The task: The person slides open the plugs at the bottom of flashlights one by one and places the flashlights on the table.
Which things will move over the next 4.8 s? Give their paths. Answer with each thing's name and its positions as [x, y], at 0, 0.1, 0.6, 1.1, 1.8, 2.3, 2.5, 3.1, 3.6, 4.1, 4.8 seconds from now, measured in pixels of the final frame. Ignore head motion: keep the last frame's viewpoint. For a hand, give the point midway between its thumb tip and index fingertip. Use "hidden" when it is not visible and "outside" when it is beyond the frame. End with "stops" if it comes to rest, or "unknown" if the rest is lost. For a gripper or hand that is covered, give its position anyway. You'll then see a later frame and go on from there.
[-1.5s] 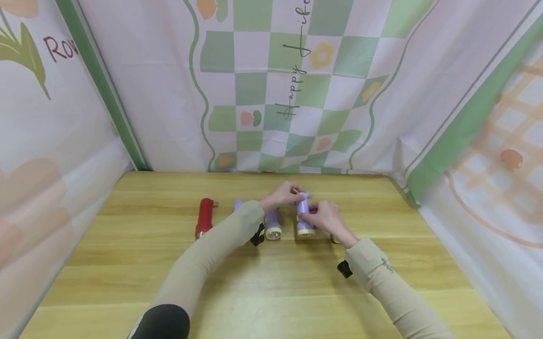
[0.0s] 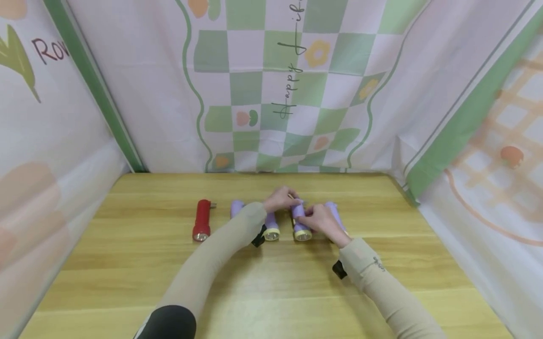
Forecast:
right hand: [311, 220] [311, 220] [311, 220] [319, 212] [337, 206] [346, 209] [348, 212] [349, 219] [345, 223] stops

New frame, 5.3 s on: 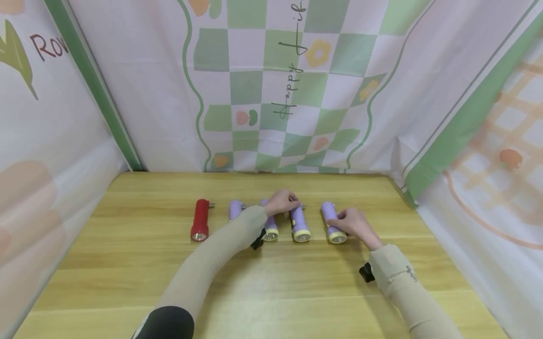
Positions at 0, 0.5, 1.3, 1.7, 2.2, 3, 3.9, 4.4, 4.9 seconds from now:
purple flashlight with yellow rim: [333, 222] [332, 220] [329, 213] [327, 209] [326, 205] [326, 202] stops
left hand: [311, 203] [309, 201] [310, 185] [315, 184] [319, 181] [329, 176] stops
right hand: [344, 222] [343, 219] [341, 212] [339, 208] [338, 204] [340, 200] stops

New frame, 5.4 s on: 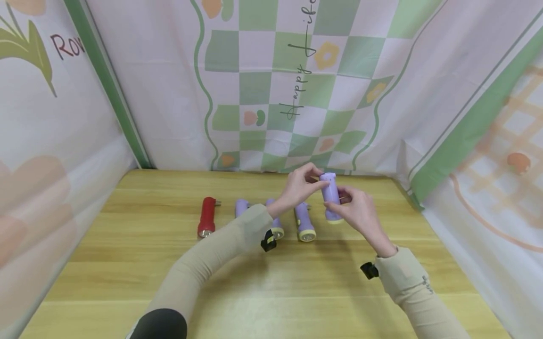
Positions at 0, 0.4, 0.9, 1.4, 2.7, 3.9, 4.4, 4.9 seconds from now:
purple flashlight with yellow rim: [332, 198] [331, 197] [329, 196] [328, 197] [326, 199] [328, 204] [329, 207] [330, 210]
left hand: [337, 179] [337, 178] [337, 178] [338, 178] [336, 179] [339, 184] [339, 187] [341, 190]

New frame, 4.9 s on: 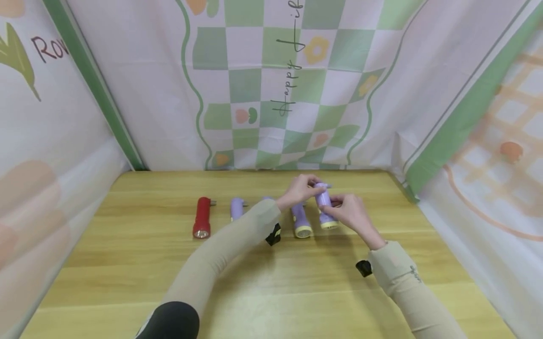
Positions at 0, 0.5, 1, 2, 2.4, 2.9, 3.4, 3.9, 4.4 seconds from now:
purple flashlight with yellow rim: [325, 206] [325, 209] [327, 211] [329, 216] [329, 217] stops
left hand: [335, 186] [335, 190] [337, 192] [338, 198] [339, 198] [339, 199] [340, 203] stops
right hand: [336, 203] [335, 206] [337, 208] [339, 213] [340, 213] [339, 215] [340, 215] stops

